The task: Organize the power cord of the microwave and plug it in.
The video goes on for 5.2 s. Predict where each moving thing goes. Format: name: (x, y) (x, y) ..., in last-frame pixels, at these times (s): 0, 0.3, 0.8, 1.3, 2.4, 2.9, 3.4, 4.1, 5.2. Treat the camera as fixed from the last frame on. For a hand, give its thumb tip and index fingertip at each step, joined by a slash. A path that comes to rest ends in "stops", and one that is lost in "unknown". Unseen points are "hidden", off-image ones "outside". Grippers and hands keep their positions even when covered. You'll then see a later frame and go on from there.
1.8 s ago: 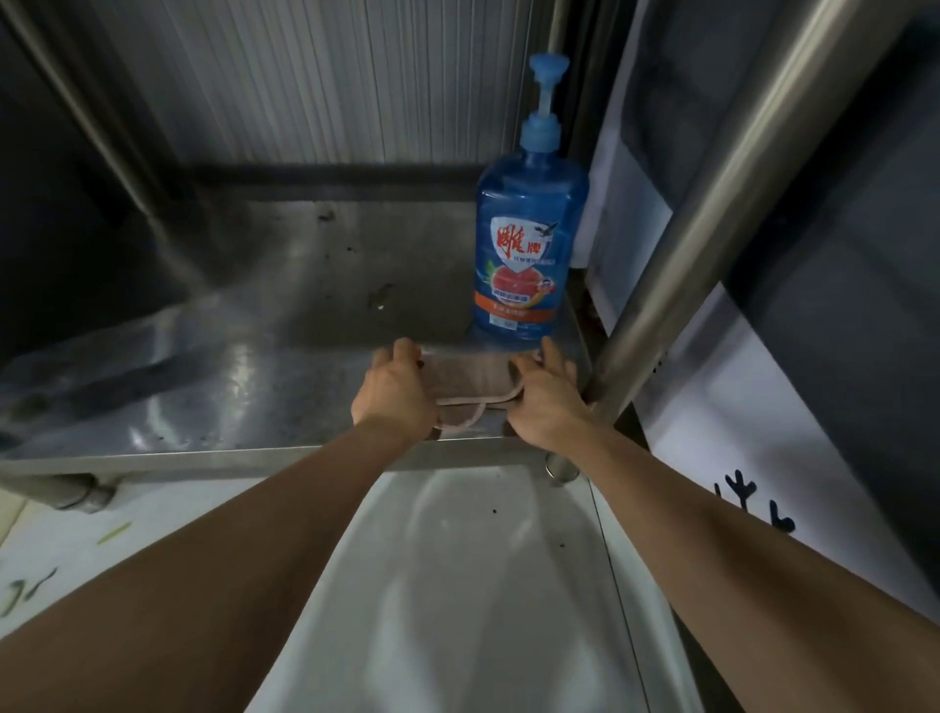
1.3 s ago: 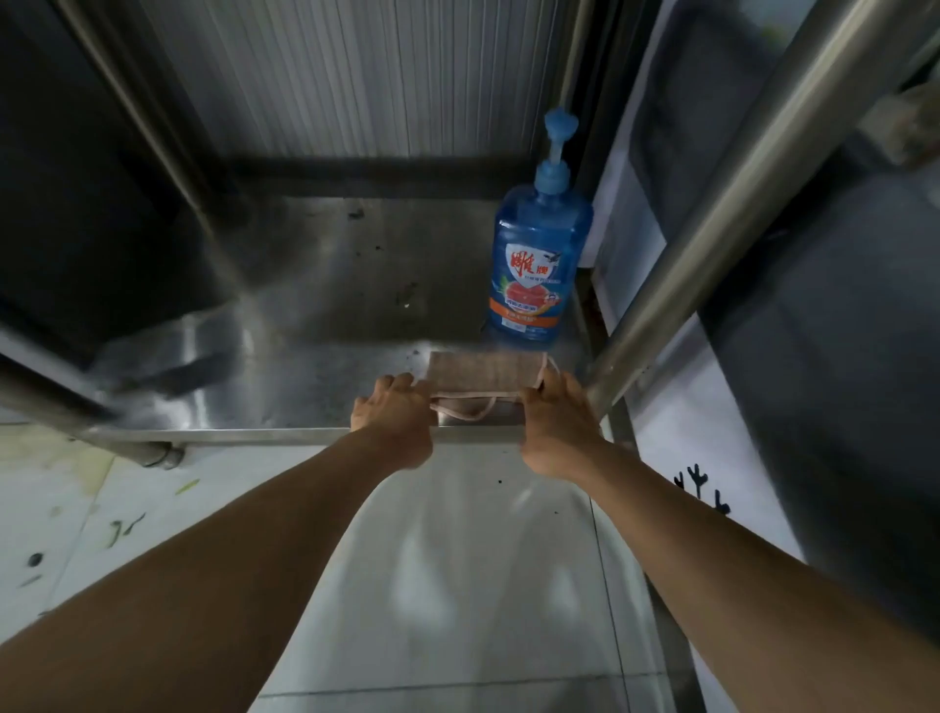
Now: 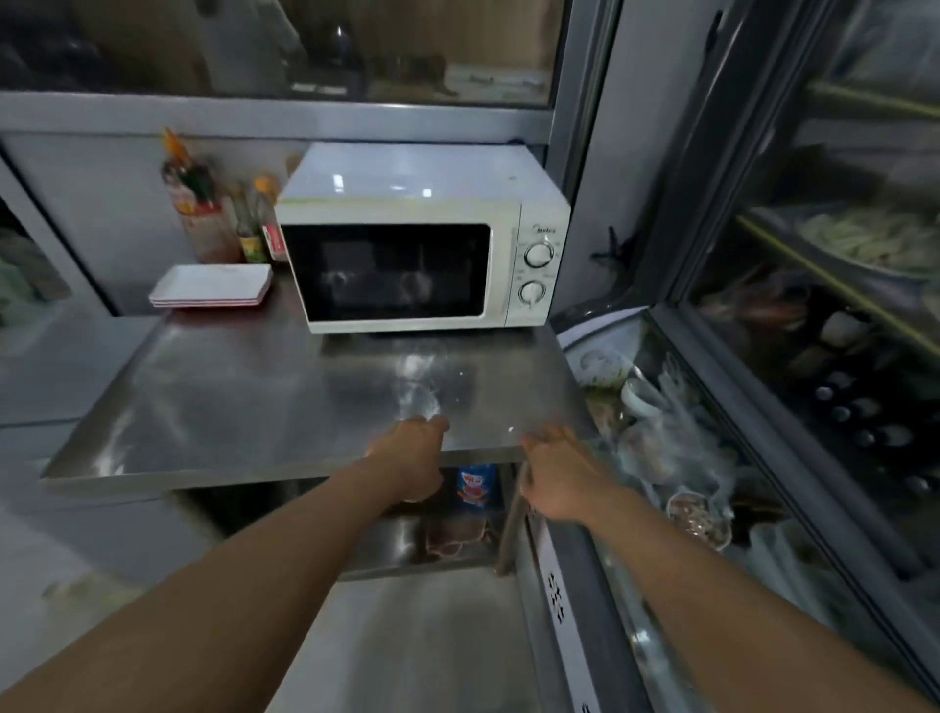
black microwave power cord: hidden hidden hidden (533, 144) (533, 144) (533, 144) (541, 172) (584, 152) (613, 127)
left hand: (435, 473)/(443, 421) (434, 403)/(446, 349) (433, 310)/(442, 251) (480, 209)/(482, 154) (519, 155)/(522, 132) (537, 149)/(534, 130) (531, 150)/(531, 136) (555, 142)/(556, 128) (567, 93)/(564, 99)
right hand: (522, 477)/(521, 438) (553, 431)/(555, 367) (591, 328)/(593, 267) (593, 244)/(603, 190) (573, 191)/(587, 169) (553, 204)/(565, 196) (527, 219)/(530, 210) (589, 182)/(590, 185) (603, 162)/(600, 175)

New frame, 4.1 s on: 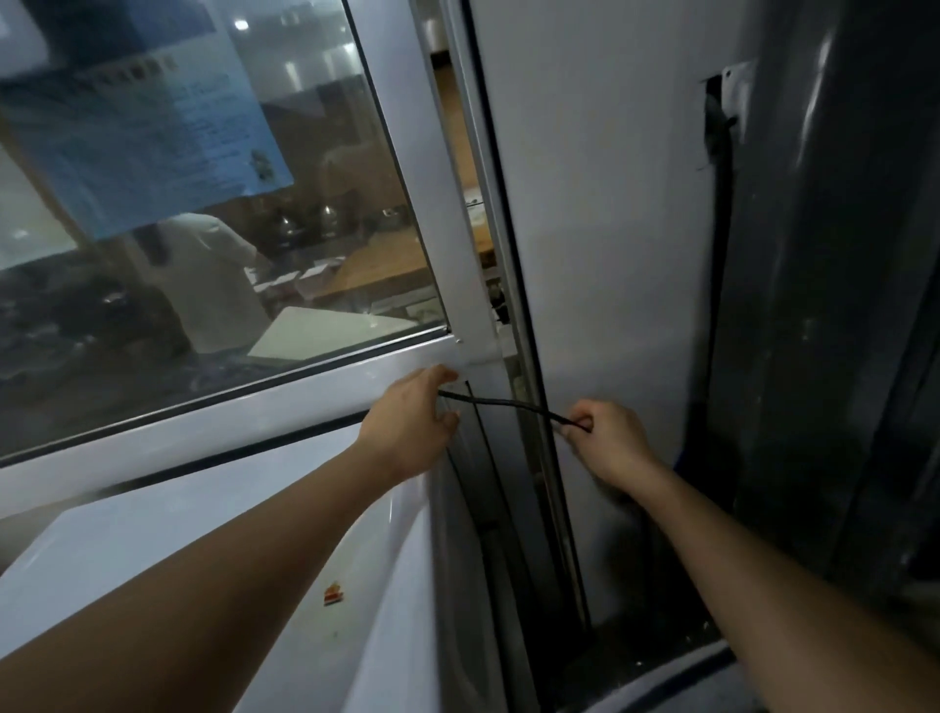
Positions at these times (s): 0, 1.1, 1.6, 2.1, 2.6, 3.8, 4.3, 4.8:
black microwave power cord: (521, 406) (555, 369) (541, 309) (578, 259) (543, 29) hidden hidden (552, 8)
left hand: (455, 407)/(457, 369) (437, 328)/(438, 337) (495, 261)/(502, 268) (363, 172)/(383, 190) (412, 4)/(425, 52) (539, 226)/(480, 168) (499, 177)/(474, 135) (503, 184)/(483, 166)
right hand: (561, 425)/(562, 435) (570, 408)/(571, 432) (541, 322)/(548, 350) (620, 326)/(610, 347) (605, 174)/(590, 192) unknown

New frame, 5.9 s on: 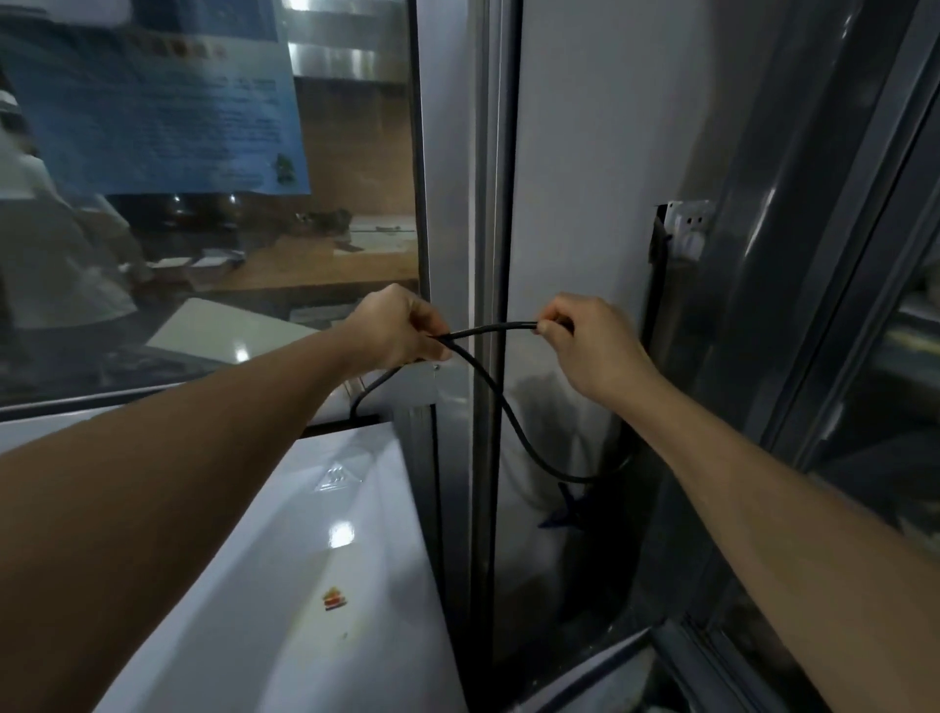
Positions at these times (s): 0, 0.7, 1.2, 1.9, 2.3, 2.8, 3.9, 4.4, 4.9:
black microwave power cord: (517, 426) (522, 502) (448, 377) (443, 380) (444, 376) (436, 381) (441, 405) (433, 420) (422, 399)
left hand: (449, 355)/(455, 350) (439, 369)/(443, 362) (418, 383)/(417, 359) (366, 396)/(392, 375) (370, 395)/(381, 369) (362, 401)/(369, 375) (349, 402)/(358, 380) (336, 414)/(347, 389) (326, 405)/(338, 383)
right hand: (540, 314)/(531, 326) (449, 395)/(475, 354) (459, 387)/(470, 388) (460, 398)/(473, 415) (457, 390)/(470, 406) (437, 404)/(448, 419) (424, 463)/(422, 477) (433, 489)/(440, 496) (427, 434)/(422, 443)

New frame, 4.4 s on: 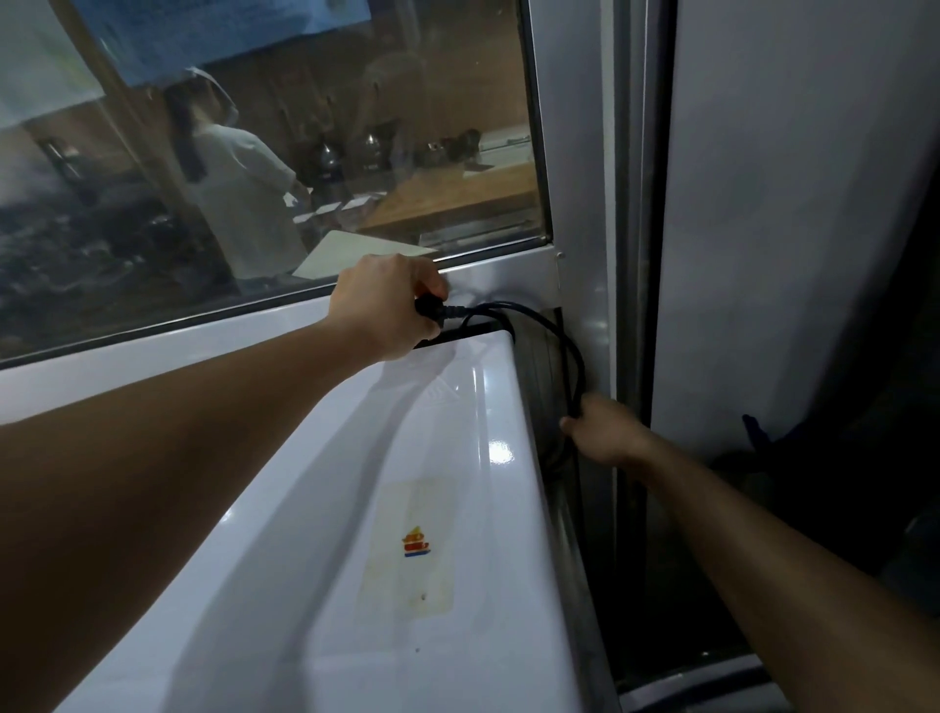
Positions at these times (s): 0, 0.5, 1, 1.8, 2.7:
black microwave power cord: (558, 329) (542, 302) (542, 320) stops
left hand: (434, 323)/(446, 292) (422, 311)/(434, 286) (426, 328)/(437, 302) (416, 330)/(427, 308) (409, 335)/(423, 315)
right hand: (563, 416)/(572, 424) (551, 349)/(545, 360) (546, 402)/(542, 395) (560, 406)/(560, 379) (577, 413)/(571, 382)

